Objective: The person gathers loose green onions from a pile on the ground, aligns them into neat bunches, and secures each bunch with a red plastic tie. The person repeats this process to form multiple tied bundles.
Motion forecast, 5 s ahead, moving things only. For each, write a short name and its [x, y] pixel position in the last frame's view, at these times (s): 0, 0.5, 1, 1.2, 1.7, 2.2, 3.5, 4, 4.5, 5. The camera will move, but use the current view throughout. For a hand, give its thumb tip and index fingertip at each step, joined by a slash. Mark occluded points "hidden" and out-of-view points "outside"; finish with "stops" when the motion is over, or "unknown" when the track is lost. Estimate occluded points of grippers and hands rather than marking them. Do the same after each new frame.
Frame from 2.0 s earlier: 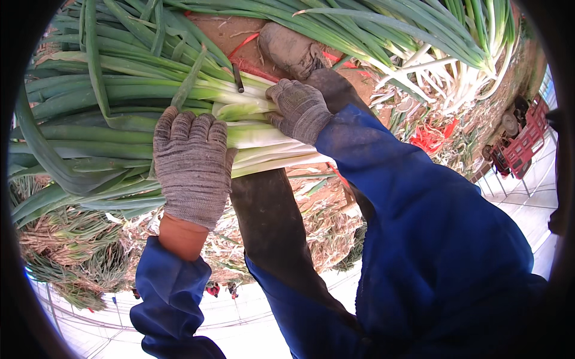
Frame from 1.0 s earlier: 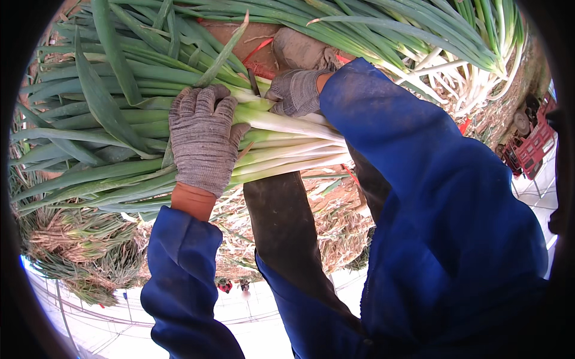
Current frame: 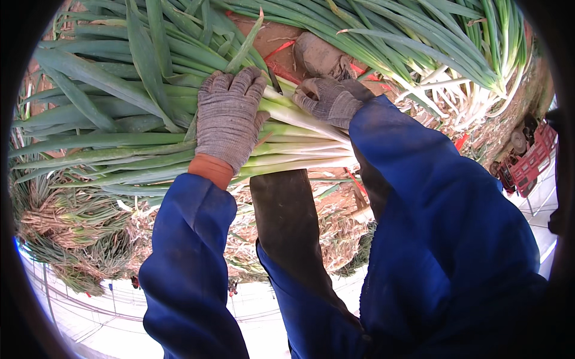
large bunch of green onions: [211, 112] [214, 113] [233, 121] [230, 119] [231, 116] [228, 113] [244, 124] [253, 111] [245, 108] [233, 114]
left hand: [263, 114]/[263, 79] [261, 111]/[263, 80] [260, 105]/[261, 75] [261, 106]/[261, 76] [270, 113]/[267, 81] [272, 110]/[271, 76] [221, 181]/[237, 155] [219, 167]/[225, 133] [242, 161]/[239, 144] [296, 118]/[245, 145]
right hand: [297, 103]/[301, 97] [303, 129]/[312, 113] [336, 132]/[341, 118] [336, 132]/[343, 119] [330, 135]/[344, 124] [323, 131]/[338, 122] [304, 137]/[286, 89] [317, 127]/[298, 101] [306, 142]/[292, 99] unknown

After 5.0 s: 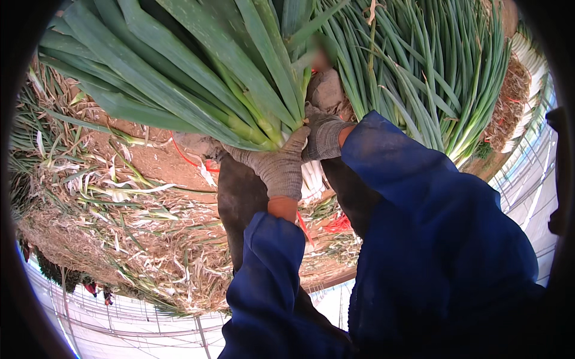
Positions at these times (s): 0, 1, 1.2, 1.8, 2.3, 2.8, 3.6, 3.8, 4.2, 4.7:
large bunch of green onions: [243, 94] [250, 114] [244, 116] [248, 116] [249, 111] [237, 108] [239, 85] [237, 89] [246, 86] [249, 88]
red plastic tie: [299, 94] [299, 94] [299, 94] [299, 94] [299, 94] [299, 94] [299, 94] [299, 94] [291, 90] [333, 125]
left hand: [306, 129]/[227, 133] [283, 159]/[251, 132] [272, 159]/[252, 139] [268, 165]/[258, 147] [281, 147]/[238, 130] [276, 152]/[252, 129] [291, 119]/[222, 125] [285, 118]/[217, 126] [290, 114]/[224, 120] [267, 107]/[215, 117]

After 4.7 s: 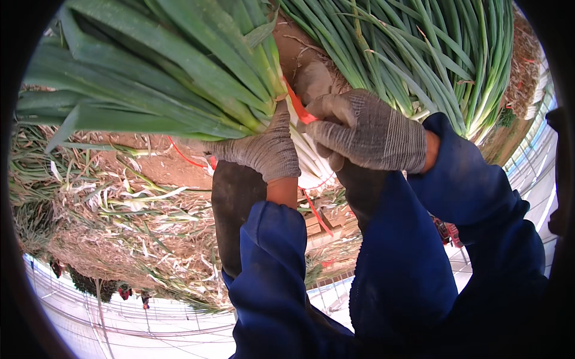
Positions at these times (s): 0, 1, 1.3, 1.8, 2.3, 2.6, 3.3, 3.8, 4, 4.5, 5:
large bunch of green onions: [220, 85] [236, 84] [237, 81] [229, 76] [232, 97] [234, 87] [225, 88] [231, 92] [233, 90] [211, 96] [214, 94]
red plastic tie: [299, 108] [177, 143] [179, 137] [180, 136] [192, 115] [194, 121] [195, 118] [191, 142] [195, 148] [238, 121] [248, 125]
left hand: [240, 100]/[195, 121] [247, 133]/[235, 125] [251, 131]/[245, 122] [245, 138]/[245, 132] [212, 115]/[206, 108] [207, 120]/[203, 117] [214, 118]/[208, 112] [207, 141]/[215, 154] [210, 146]/[231, 165] [218, 135]/[227, 158] [228, 124]/[228, 157]
right hand: [310, 132]/[308, 129] [238, 118]/[277, 126] [241, 118]/[276, 124] [241, 125]/[262, 117] [237, 122]/[264, 127] [246, 123]/[271, 125] [226, 131]/[262, 122] [231, 129]/[272, 131] [234, 127]/[272, 127] [266, 97]/[293, 120] [260, 210]/[270, 199]

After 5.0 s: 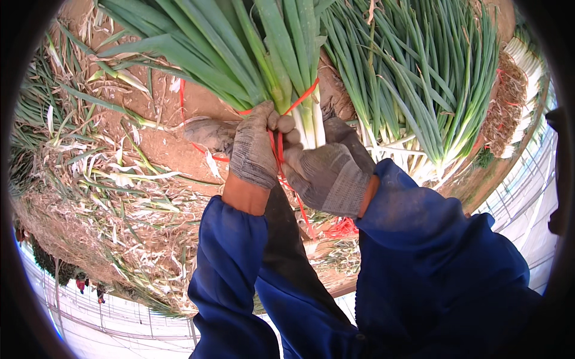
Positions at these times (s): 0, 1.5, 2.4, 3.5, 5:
large bunch of green onions: [270, 72] [257, 81] stops
red plastic tie: [301, 99] [253, 124] [263, 119] [251, 118] [256, 112]
left hand: [270, 101]/[266, 126] [233, 137]/[234, 123] [245, 116]/[257, 112] [205, 121]/[230, 120] [242, 125]/[236, 133]
right hand: [288, 174]/[296, 169] [267, 129]/[265, 116] [263, 152]/[270, 135] [271, 89]/[279, 123] [269, 115]/[268, 102]

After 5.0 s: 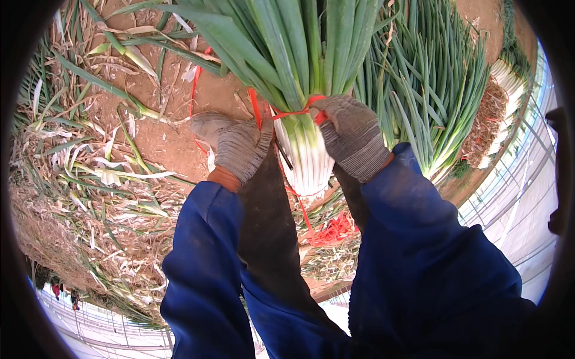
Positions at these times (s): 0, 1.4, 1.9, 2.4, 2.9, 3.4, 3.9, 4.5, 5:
red plastic tie: [292, 112] [290, 120] [278, 109] [289, 96] [282, 93] [264, 95] [203, 122] [227, 121] [237, 105]
left hand: [270, 124]/[256, 133] [273, 121]/[260, 127] [264, 107]/[254, 121] [262, 106]/[255, 117] [261, 108]/[256, 115] [269, 113]/[261, 126] [289, 134]/[281, 139] [239, 114]/[262, 131] [260, 120]/[264, 117]
right hand: [317, 116]/[316, 103] [271, 160]/[283, 151] [284, 157]/[303, 162] [296, 150]/[311, 158] [302, 142]/[326, 156] [300, 163]/[324, 165] [220, 170]/[237, 159] [277, 117]/[276, 113] [264, 110]/[283, 109]

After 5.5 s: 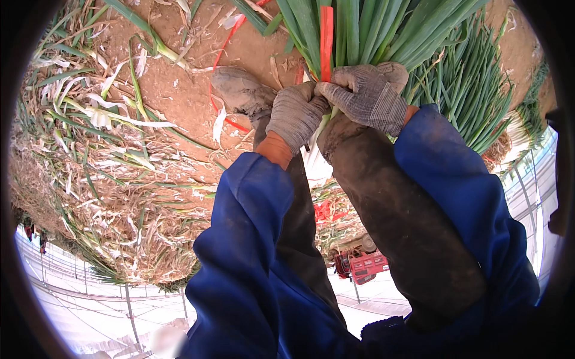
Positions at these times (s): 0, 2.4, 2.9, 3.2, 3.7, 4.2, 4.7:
large bunch of green onions: [350, 49] [355, 26] outside [369, 39] [396, 37] [395, 47] [395, 58]
red plastic tie: [324, 76] [315, 126] stops
red plastic tie: [230, 36] [230, 36] [230, 36] [230, 36] [230, 36] [249, 10] outside
left hand: [324, 94]/[319, 100] [342, 108]/[331, 98] [331, 83]/[315, 73] [350, 76]/[317, 72] [398, 110]/[384, 101] [410, 113]/[373, 97] [245, 25]/[227, 14]
right hand: [320, 89]/[332, 94] [305, 100]/[310, 88] [309, 67]/[311, 57] [305, 8]/outside [330, 128]/[324, 100] outside outside

